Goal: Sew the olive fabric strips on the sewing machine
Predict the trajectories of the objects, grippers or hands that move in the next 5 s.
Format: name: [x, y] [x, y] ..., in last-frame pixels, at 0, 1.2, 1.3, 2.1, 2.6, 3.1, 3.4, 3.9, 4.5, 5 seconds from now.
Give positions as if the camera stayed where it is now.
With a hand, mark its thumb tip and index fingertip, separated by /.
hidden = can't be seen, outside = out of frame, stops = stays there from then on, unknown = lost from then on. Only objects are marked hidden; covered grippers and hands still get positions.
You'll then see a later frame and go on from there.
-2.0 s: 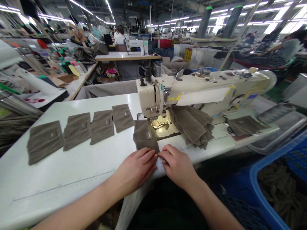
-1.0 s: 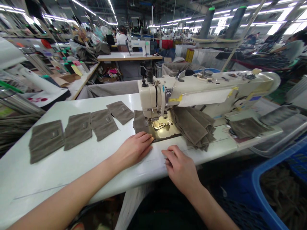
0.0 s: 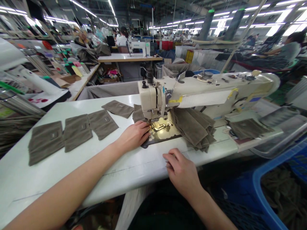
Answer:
olive fabric strip: [140, 117] [124, 139] [121, 145] [121, 165] [109, 128] [82, 138] [79, 138] [57, 146] outside [27, 131]
olive fabric strip: [118, 109] [107, 113] [111, 114] [111, 127] hidden hidden hidden hidden hidden hidden
left hand: [151, 133]/[152, 130] [121, 124]/[125, 118] [121, 125]/[123, 118] [126, 189]/[133, 180] [118, 141]/[120, 143] [96, 155]/[100, 152] [89, 157]/[93, 154] [68, 164]/[72, 160] [14, 180]/[23, 174] [54, 139]/[46, 131]
right hand: [172, 163]/[163, 159] [141, 162]/[132, 152] [142, 163]/[132, 156] [130, 132]/[131, 132] [111, 115]/[114, 111] [94, 122]/[97, 118] [91, 119]/[93, 117] [70, 132]/[75, 127] [35, 139]/[39, 130] [59, 195]/[63, 190]

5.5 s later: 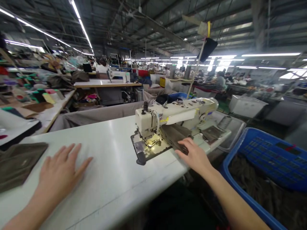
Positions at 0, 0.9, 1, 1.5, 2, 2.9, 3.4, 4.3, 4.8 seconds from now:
olive fabric strip: [177, 135] [191, 128] [193, 130] [172, 171] [165, 177] [152, 171] [151, 172] [149, 168] [149, 168]
left hand: [87, 158]/[84, 145] [179, 149]/[170, 136] [182, 148]/[177, 133] [168, 155]/[166, 154] [157, 157]/[155, 159] [145, 148]/[143, 150] [144, 148]/[144, 151] [143, 146]/[142, 149] [144, 145]/[142, 149]
right hand: [179, 150]/[179, 144] [206, 127]/[202, 128] [209, 131]/[206, 129] [179, 149]/[175, 147] [164, 167]/[162, 167] [170, 176]/[168, 174] [171, 182]/[166, 183] [168, 180]/[165, 182] [167, 179]/[165, 183]

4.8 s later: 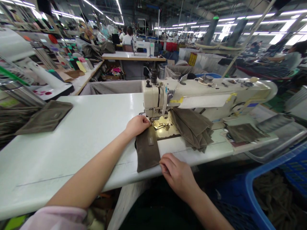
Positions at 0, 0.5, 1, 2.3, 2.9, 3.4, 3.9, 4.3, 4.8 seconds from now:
olive fabric strip: [147, 148] [148, 148] [147, 141] [145, 125] [143, 119] [143, 115] [139, 114] [106, 115] [102, 120]
olive fabric strip: hidden hidden hidden hidden hidden [192, 124] [185, 126] [196, 142] [159, 162]
left hand: [149, 124]/[146, 127] [148, 130]/[148, 126] [155, 170]/[160, 163] [152, 144]/[155, 140] [151, 134]/[153, 131] [150, 130]/[153, 130] [149, 129]/[153, 126] [125, 129]/[123, 127] [163, 156]/[163, 160]
right hand: [163, 165]/[160, 167] [165, 168]/[159, 167] [166, 167]/[159, 162] [163, 150]/[157, 146] [170, 159]/[161, 155] [185, 149]/[177, 142] [198, 125]/[196, 124] [231, 130]/[226, 125] [175, 139]/[174, 135]

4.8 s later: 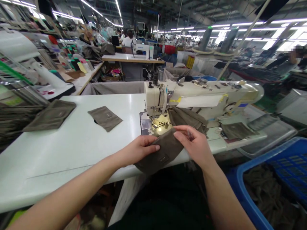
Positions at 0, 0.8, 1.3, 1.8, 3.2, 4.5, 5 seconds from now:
olive fabric strip: [160, 153] [155, 158] [150, 145] [152, 143] [150, 144] [150, 136] [149, 130]
left hand: [163, 149]/[163, 152] [157, 140]/[155, 137] [146, 125]/[144, 125] [147, 122]/[145, 123] [149, 123]/[148, 126] [152, 165]/[159, 158] [154, 155]/[157, 149]
right hand: [174, 133]/[173, 131] [158, 149]/[159, 151] [169, 156]/[167, 158] [169, 154]/[170, 158] [165, 160]/[161, 161] [168, 161]/[159, 158] [165, 154]/[158, 151]

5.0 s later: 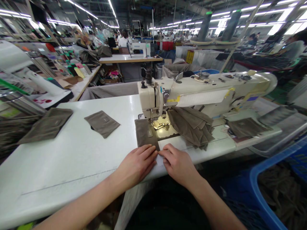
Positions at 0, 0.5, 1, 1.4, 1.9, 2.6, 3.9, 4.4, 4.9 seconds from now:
olive fabric strip: [146, 135] [145, 129] [144, 125] [143, 120] [141, 117] [138, 115] [114, 123] stops
olive fabric strip: [189, 125] [188, 125] [187, 125] [186, 124] [184, 123] [182, 122] [181, 171] [158, 164] [161, 167]
left hand: [155, 161]/[158, 154] [153, 152]/[157, 145] [151, 143]/[155, 138] [151, 137]/[153, 134] [150, 131]/[152, 128] [148, 130]/[151, 125] [188, 194]/[187, 149] [157, 149]/[159, 146] [160, 150]/[159, 147]
right hand: [167, 159]/[159, 157] [202, 124]/[200, 118] [202, 120]/[199, 121] [188, 127]/[188, 124] [185, 131]/[186, 127] [184, 132]/[187, 129] unknown

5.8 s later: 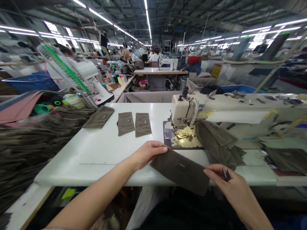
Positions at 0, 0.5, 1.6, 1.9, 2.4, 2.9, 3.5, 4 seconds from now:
olive fabric strip: [180, 171] [173, 166] [171, 154] [170, 154] [170, 152] [171, 147] [171, 142] [171, 135]
left hand: [169, 149]/[168, 150] [172, 138]/[171, 140] [173, 131]/[170, 134] [172, 131]/[170, 133] [172, 129]/[170, 131] [174, 177]/[182, 173] [177, 168]/[180, 163] [178, 159]/[180, 155]
right hand: [205, 169]/[205, 171] [188, 182]/[187, 182] [186, 173]/[181, 174] [186, 173]/[181, 175] [187, 173]/[182, 174] [191, 182]/[179, 171] [188, 169]/[179, 163] [229, 147]/[222, 139]

